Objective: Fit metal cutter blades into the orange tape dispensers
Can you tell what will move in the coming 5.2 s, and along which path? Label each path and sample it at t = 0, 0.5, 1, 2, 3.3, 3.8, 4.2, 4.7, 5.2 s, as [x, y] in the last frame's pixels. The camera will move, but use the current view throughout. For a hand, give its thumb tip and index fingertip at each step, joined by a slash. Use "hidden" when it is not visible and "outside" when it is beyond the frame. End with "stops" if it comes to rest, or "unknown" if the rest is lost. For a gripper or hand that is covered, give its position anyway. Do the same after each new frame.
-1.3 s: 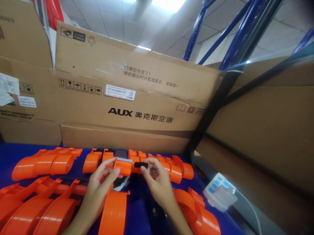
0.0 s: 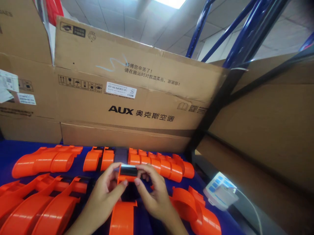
orange tape dispenser: [123, 206] [118, 205] [119, 205] [119, 203] [120, 203] [120, 204] [121, 202] [120, 207] [122, 216]
black plastic strip: [129, 172] [126, 171] [126, 171] [125, 169] [124, 169] [126, 170] [125, 169] [128, 172] [125, 179]
small blue end cap: hidden hidden hidden hidden [135, 174] [136, 175] [134, 174] [138, 176] [130, 187]
left hand: [128, 178]/[126, 164] [126, 175]/[122, 163] [126, 176]/[122, 164] [125, 174]/[121, 161] [125, 173]/[122, 163] [126, 175]/[122, 163] [125, 174]/[121, 162] [129, 176]/[123, 158] [131, 188]/[131, 165]
right hand: [138, 177]/[136, 167] [134, 189]/[133, 187] [131, 189]/[133, 193] [134, 180]/[135, 181] [136, 177]/[139, 182] [135, 178]/[141, 185] [134, 178]/[137, 184] [147, 171]/[142, 162] [136, 185]/[134, 171]

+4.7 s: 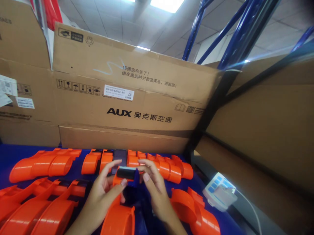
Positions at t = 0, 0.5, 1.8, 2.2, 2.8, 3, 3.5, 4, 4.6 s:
orange tape dispenser: [118, 209] [120, 218] hidden [126, 224] [119, 210] [126, 208] [133, 184] [133, 184] [123, 181]
black plastic strip: [126, 174] [122, 181] hidden hidden hidden hidden hidden hidden hidden
small blue end cap: [136, 177] [127, 189] hidden [127, 192] [118, 177] [123, 178] [117, 170] [118, 170] [111, 182]
large blue side cover: hidden hidden hidden [145, 196] [139, 186] [137, 182] [138, 167] [137, 168] [134, 177]
left hand: [127, 177]/[121, 160] [129, 189]/[128, 167] unknown
right hand: [144, 172]/[140, 163] [133, 187]/[131, 173] [144, 188]/[138, 186] [146, 165]/[149, 166] unknown

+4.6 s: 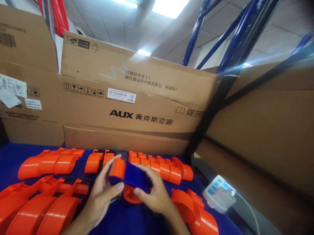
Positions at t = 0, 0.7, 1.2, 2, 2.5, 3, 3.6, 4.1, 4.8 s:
orange tape dispenser: [126, 180] [120, 171] [120, 171] [141, 179] [74, 145] [77, 155] [79, 164] stops
small blue end cap: [115, 181] hidden hidden [159, 161] [86, 126] hidden hidden hidden hidden
large blue side cover: [136, 177] [132, 181] [132, 180] [148, 168] [83, 142] hidden hidden hidden hidden
orange tape dispenser: [67, 163] [67, 163] [67, 163] [67, 163] [67, 163] [65, 162] [63, 161] [69, 150] [131, 197]
left hand: [122, 178]/[118, 157] [122, 174]/[117, 160] [122, 175]/[116, 159] [134, 194]/[129, 160] [69, 139]/[69, 134] unknown
right hand: [133, 187]/[135, 164] [130, 191]/[136, 165] [130, 191]/[135, 165] [153, 177]/[138, 163] [154, 176]/[138, 165] [153, 174]/[137, 167] [153, 173]/[138, 173] [152, 172]/[138, 171] [145, 164]/[140, 157]

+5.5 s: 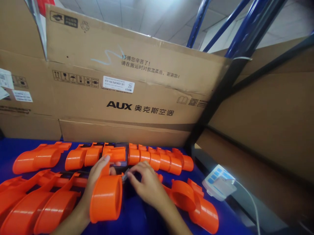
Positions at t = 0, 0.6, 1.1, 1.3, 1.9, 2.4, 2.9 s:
orange tape dispenser: [107, 187] [113, 192] [116, 193] [115, 192] [115, 192] [118, 192] [120, 193]
metal cutter blade: [126, 176] [131, 169] [135, 163] [137, 158] [141, 154] [140, 158] [136, 157]
left hand: [111, 156]/[113, 166] [119, 159]/[119, 163] [121, 160]/[121, 165] [120, 160]/[120, 164] [121, 160]/[121, 165] [121, 160]/[122, 166] [122, 162]/[125, 163]
right hand: [130, 171]/[129, 174] [123, 182]/[120, 185] [134, 165]/[133, 171] [141, 158]/[140, 161] [146, 157]/[148, 154] [145, 159]/[144, 158] [142, 162]/[138, 160]

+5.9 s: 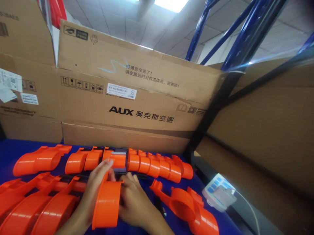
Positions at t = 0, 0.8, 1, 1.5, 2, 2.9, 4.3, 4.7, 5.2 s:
orange tape dispenser: [108, 194] [109, 195] [108, 195] [108, 195] [120, 199] [120, 203] [117, 202] [118, 202] [118, 200]
metal cutter blade: [119, 153] [120, 154] [119, 153] [119, 154] [126, 161] [127, 163] [124, 162] [123, 163] [122, 162]
black plastic strip: hidden hidden hidden hidden [142, 161] [128, 168] [124, 167] stops
left hand: [112, 161]/[114, 158] [116, 162]/[112, 174] [116, 161]/[111, 175] [115, 162]/[112, 177] [124, 168]/[125, 170] [127, 174]/[127, 167] [125, 171]/[124, 172] [124, 171]/[124, 170] [124, 169]/[123, 172]
right hand: [112, 201]/[113, 195] [108, 196]/[108, 188] [108, 201]/[109, 192] [110, 203]/[113, 197] [145, 164]/[144, 158] [136, 172]/[134, 160] [136, 181]/[135, 178] [143, 162]/[143, 165] [137, 173]/[138, 171]

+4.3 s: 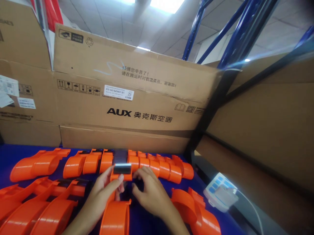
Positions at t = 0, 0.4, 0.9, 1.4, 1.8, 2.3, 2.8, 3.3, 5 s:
small blue end cap: hidden [138, 169] [133, 171] [133, 172] [132, 173] [131, 174] [131, 174] [130, 173] hidden
left hand: [123, 174]/[123, 174] [123, 173]/[123, 173] [122, 172]/[121, 175] [123, 173]/[121, 174] [122, 171]/[120, 172] [122, 173]/[121, 173] [121, 173]/[119, 169] [122, 172]/[120, 171] unknown
right hand: [136, 183]/[134, 181] [142, 164]/[142, 167] [136, 175]/[136, 174] [136, 178]/[134, 181] [135, 178]/[133, 180] [135, 178]/[133, 180] [134, 180]/[131, 176] [134, 179]/[131, 174] [119, 200]/[118, 193]

